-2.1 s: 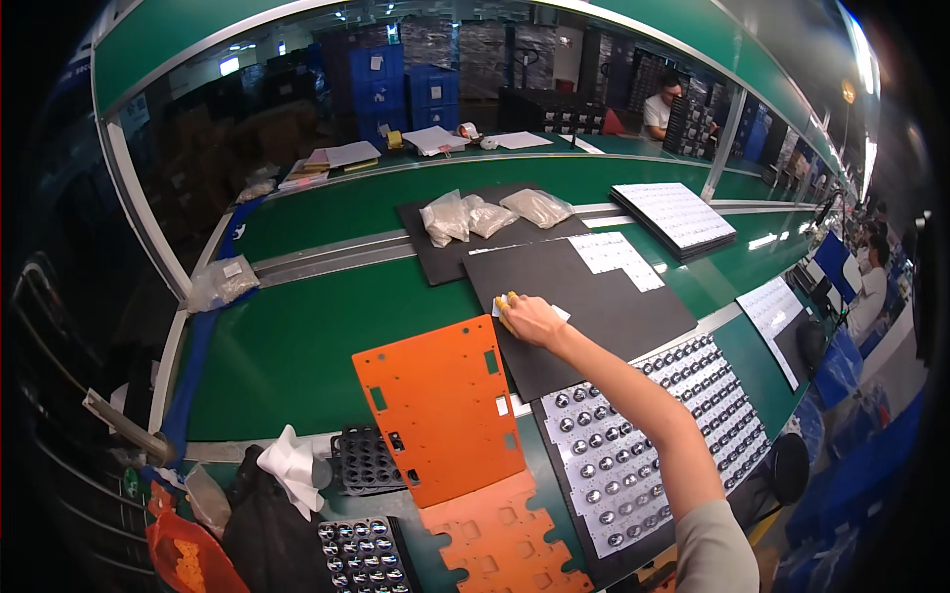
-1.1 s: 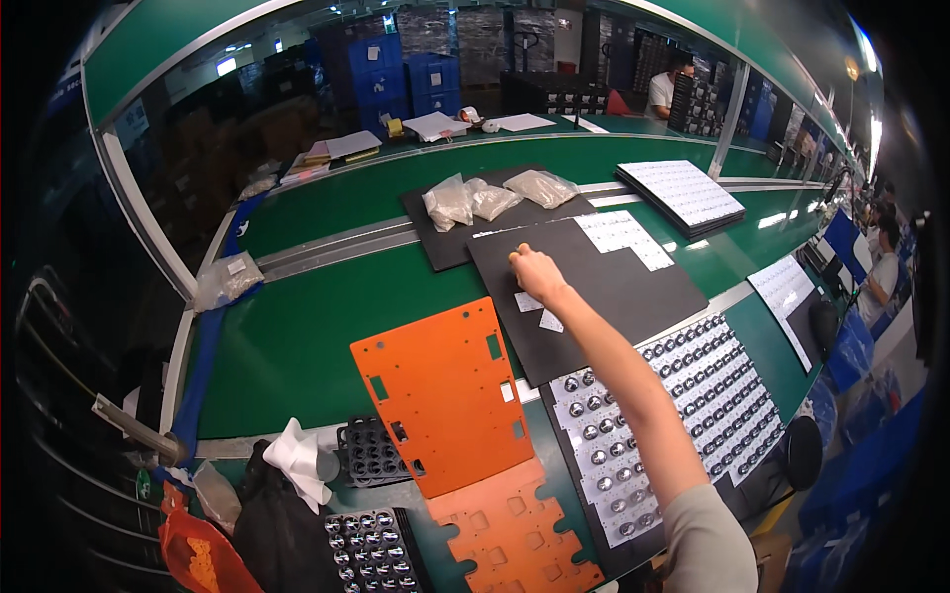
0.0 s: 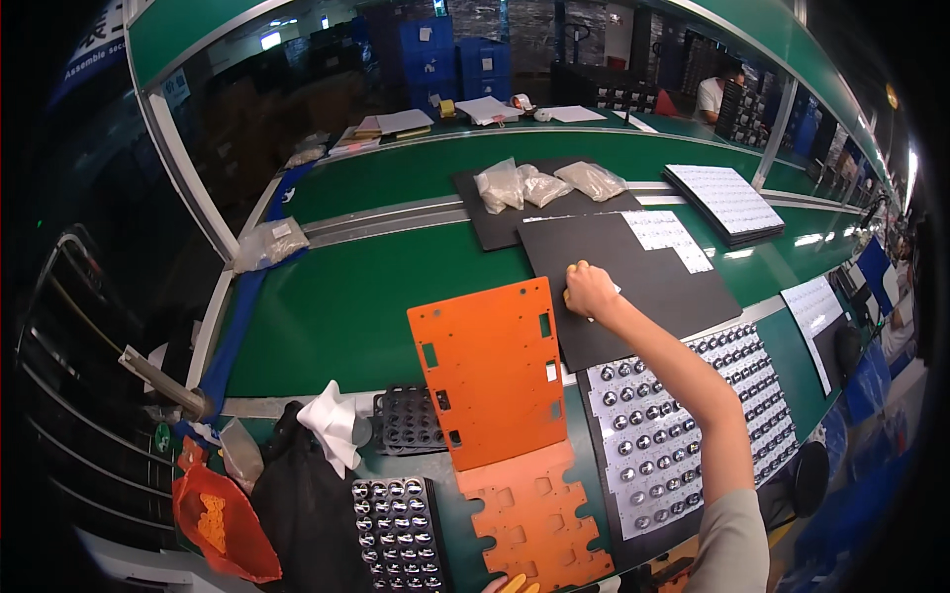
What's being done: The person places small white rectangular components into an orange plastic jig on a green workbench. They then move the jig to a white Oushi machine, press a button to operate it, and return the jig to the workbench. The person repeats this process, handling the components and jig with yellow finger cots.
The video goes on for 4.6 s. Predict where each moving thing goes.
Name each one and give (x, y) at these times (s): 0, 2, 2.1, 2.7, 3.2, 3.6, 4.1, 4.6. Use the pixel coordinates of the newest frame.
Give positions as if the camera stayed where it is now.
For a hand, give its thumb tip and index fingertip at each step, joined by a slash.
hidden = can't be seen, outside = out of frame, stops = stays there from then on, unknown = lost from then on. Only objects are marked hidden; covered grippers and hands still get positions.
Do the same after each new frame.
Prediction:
stack of small white boards: (601, 301) (603, 283) (604, 281) (602, 276) (612, 288) (611, 286) (618, 278) (624, 271)
right hand: (569, 291)/(578, 278) (601, 304)/(604, 293) (604, 301)/(607, 291) (602, 292)/(606, 286) (616, 295)/(618, 286) (611, 304)/(618, 289) (611, 288)/(621, 281) (629, 285)/(628, 279)

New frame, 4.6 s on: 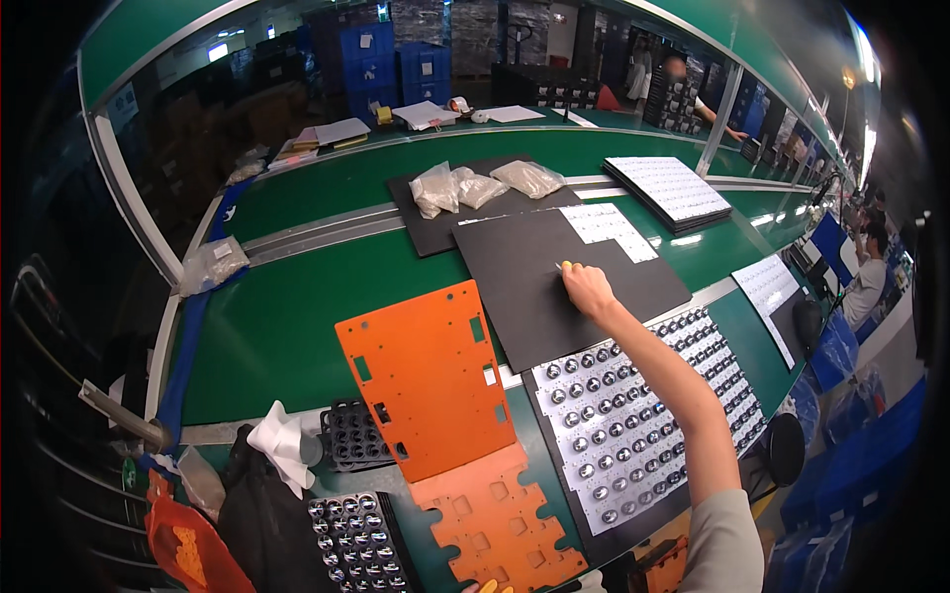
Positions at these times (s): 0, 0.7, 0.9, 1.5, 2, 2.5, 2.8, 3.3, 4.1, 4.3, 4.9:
stack of small white boards: (561, 267) (519, 447) (468, 590) (406, 546) (419, 555) (455, 542) (442, 536) (478, 497) (466, 518) (465, 518) outside
round black lens: hidden hidden hidden hidden hidden hidden hidden hidden hidden (362, 567) outside
left hand: outside/(483, 583) outside/(488, 592) outside/(450, 559) (395, 543)/(419, 509) (412, 534)/(439, 506) (414, 506)/(453, 487) (420, 500)/(446, 487) (439, 494)/(450, 480) (451, 495)/(458, 485) (438, 500)/(459, 487) outside/(461, 567)
right hand: (572, 280)/(571, 275) (545, 446)/(535, 434) (504, 575)/(480, 571) (435, 568)/(435, 560) (436, 577)/(437, 569) (478, 545)/(470, 533) (465, 548)/(447, 532) (398, 588)/(397, 572) (332, 556)/(350, 542) (353, 580)/(357, 556) outside

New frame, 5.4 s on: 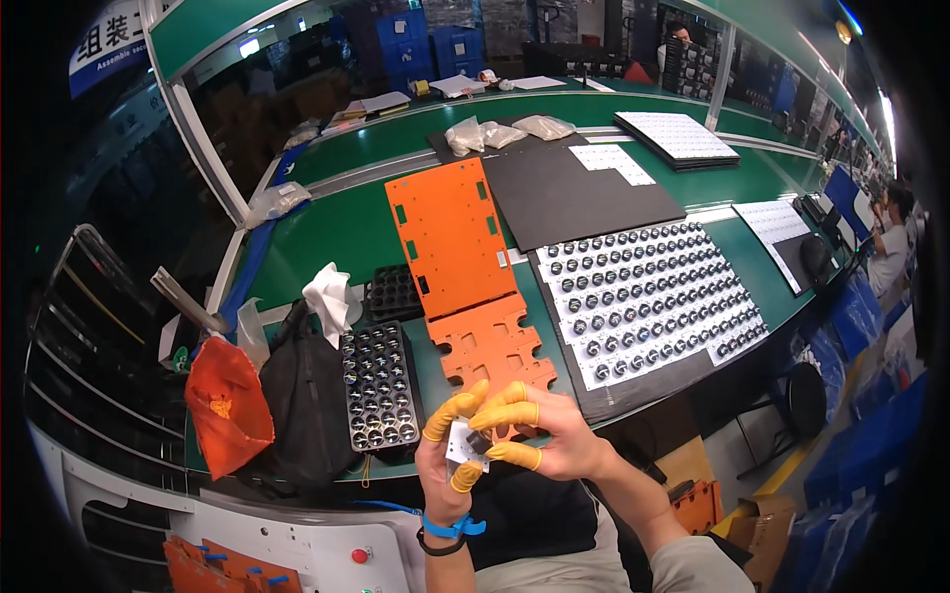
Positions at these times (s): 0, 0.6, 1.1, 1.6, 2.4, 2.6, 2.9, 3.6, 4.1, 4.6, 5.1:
stack of small white boards: (460, 463) (456, 458) (451, 421) (474, 401) (468, 401) (471, 401) (468, 402) (465, 414) (469, 412) stops
small white square board: (465, 440) (467, 438) (458, 406) (527, 315) (523, 323) (526, 324) (524, 323) (530, 330) (528, 328) (531, 317) (508, 335)
left hand: (478, 470)/(460, 394) (489, 460)/(466, 399) (475, 401)/(460, 382) (488, 382)/(470, 358) (479, 385)/(469, 359) (481, 385)/(473, 359) (477, 385)/(479, 363) (470, 398)/(474, 377) (476, 394)/(479, 374) unknown
right hand: (492, 456)/(477, 424) (492, 454)/(476, 428) (483, 425)/(472, 394) (534, 315)/(538, 306) (533, 325)/(543, 323) (529, 323)/(543, 322) (529, 317)/(542, 321) (547, 319)/(554, 326) (541, 320)/(547, 329) (541, 310)/(549, 322) (518, 336)/(521, 324)

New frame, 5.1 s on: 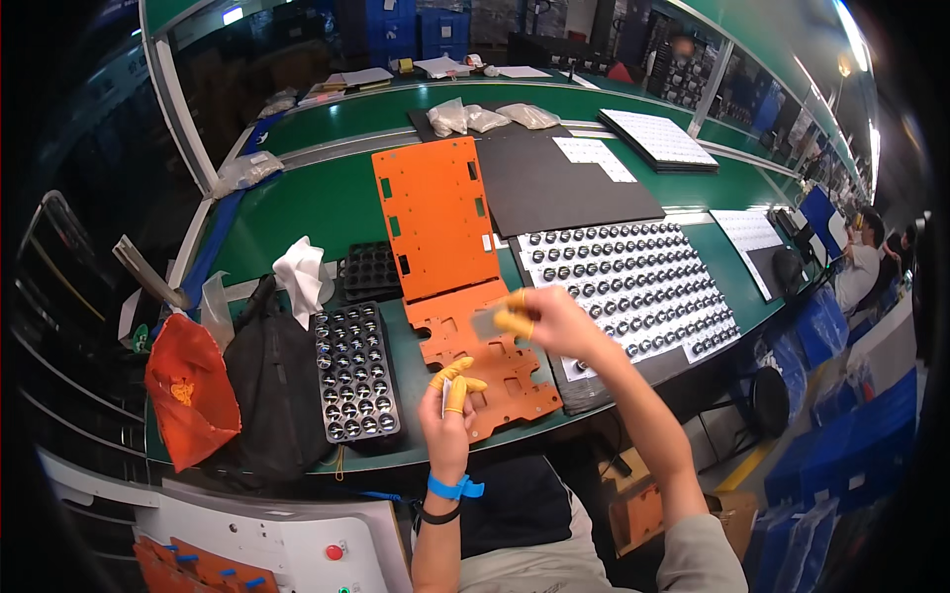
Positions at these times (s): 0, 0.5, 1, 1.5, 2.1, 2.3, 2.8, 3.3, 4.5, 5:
stack of small white boards: (447, 396) (455, 437) (454, 453) (451, 454) hidden hidden hidden hidden (438, 427) (464, 436)
small white square board: (490, 322) (474, 418) (476, 435) (470, 439) (466, 429) (463, 429) (458, 429) (461, 431) (500, 311) (499, 311)
round black lens: hidden (485, 407) (486, 425) (480, 431) (474, 418) (472, 419) (466, 421) (468, 423) hidden hidden
left hand: (459, 381)/(464, 360) (466, 417)/(476, 385) (470, 444)/(463, 400) (456, 446)/(471, 405) (468, 443)/(449, 401) (462, 440)/(450, 402) (457, 440)/(445, 403) (458, 444)/(441, 403) (436, 406)/(445, 380) (467, 452)/(457, 397)
right hand: (502, 323)/(504, 311) (515, 420)/(530, 411) (518, 436)/(516, 424) (515, 442)/(511, 430) (511, 435)/(499, 418) (504, 435)/(489, 411) (491, 446)/(467, 404) (489, 432)/(476, 412) (510, 308)/(523, 316) (428, 312)/(447, 304)

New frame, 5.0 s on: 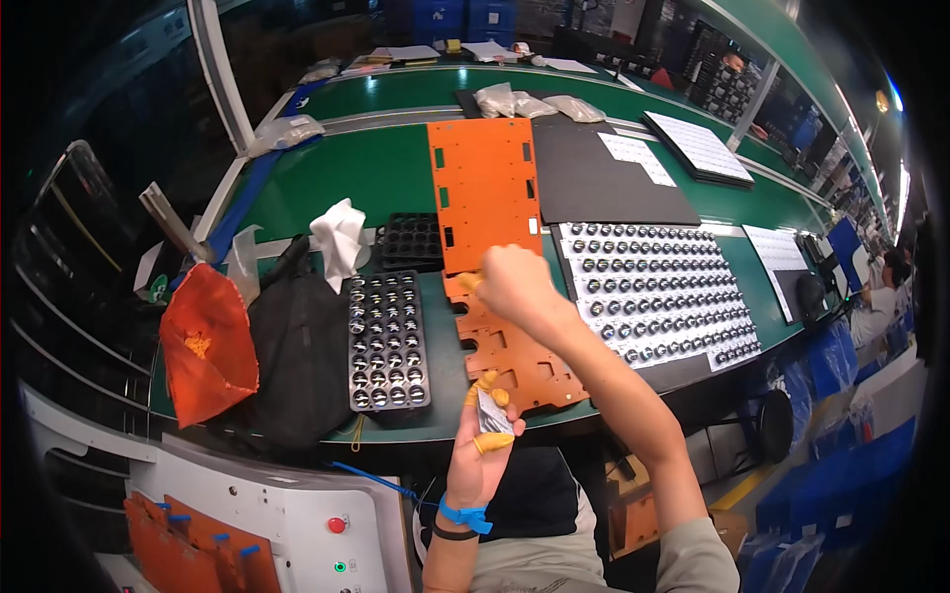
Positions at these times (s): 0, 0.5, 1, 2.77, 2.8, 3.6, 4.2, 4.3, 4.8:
stack of small white boards: (493, 417) (463, 441) (455, 440) (496, 409) (495, 408) (490, 415) (469, 422) (462, 424) (458, 436)
small white square board: hidden hidden (448, 421) (558, 336) (558, 332) (552, 331) stops
left hand: (495, 434)/(490, 377) (452, 439)/(465, 406) (427, 430)/(455, 403) (537, 393)/(507, 362) (534, 391)/(506, 361) (517, 395)/(512, 376) (487, 437)/(458, 383) (476, 435)/(456, 385) (453, 429)/(453, 390)
right hand: (468, 288)/(487, 282) (352, 330)/(380, 317) (418, 377)/(424, 359) (559, 354)/(563, 337) (564, 340)/(568, 331) (568, 331)/(582, 338) (467, 295)/(480, 290) (421, 299)/(431, 291) (358, 316)/(379, 302)

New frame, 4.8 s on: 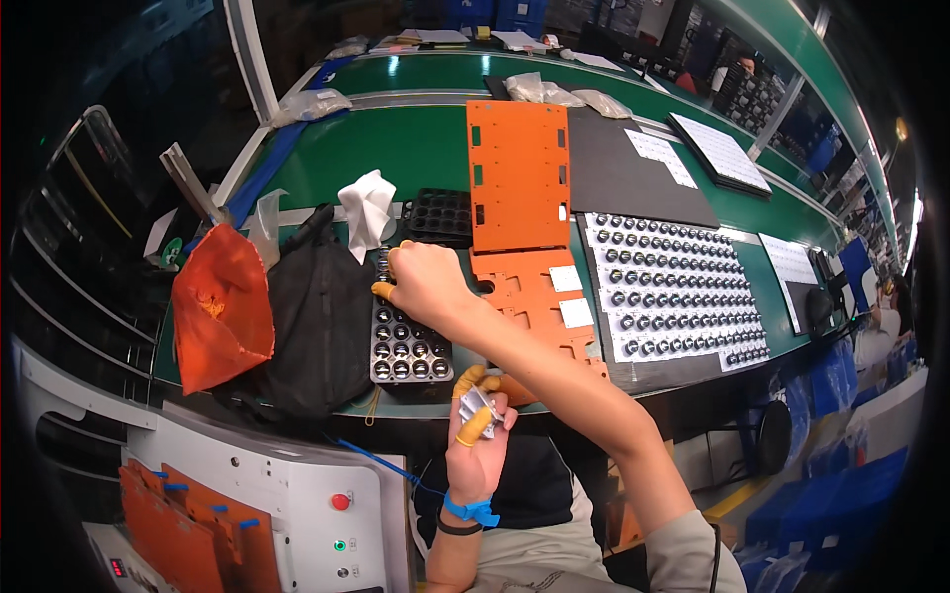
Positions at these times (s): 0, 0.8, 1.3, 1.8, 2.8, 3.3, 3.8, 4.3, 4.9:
stack of small white boards: (478, 414) (489, 403) (493, 404) (491, 406) (514, 406) (513, 404) (511, 405) (475, 413) (479, 421)
small white square board: hidden hidden (509, 381) (524, 382) (545, 375) (595, 347) (582, 352) (590, 348) (590, 348)
round black lens: hidden (404, 278) (522, 380) (528, 397) hidden hidden hidden hidden hidden
left hand: (474, 406)/(475, 367) (469, 393)/(496, 379) (477, 390)/(501, 365) (504, 395)/(505, 360) (558, 395)/(528, 357) (544, 388)/(532, 359) (538, 388)/(539, 376) (496, 428)/(483, 384) (477, 418)/(496, 391)
right hand: (382, 287)/(405, 275) (401, 284)/(422, 269) (530, 396)/(526, 362) (534, 411)/(530, 384) (543, 399)/(557, 371) (604, 351)/(613, 357) (592, 359)/(614, 368) (475, 321)/(495, 312) (385, 262)/(406, 255)

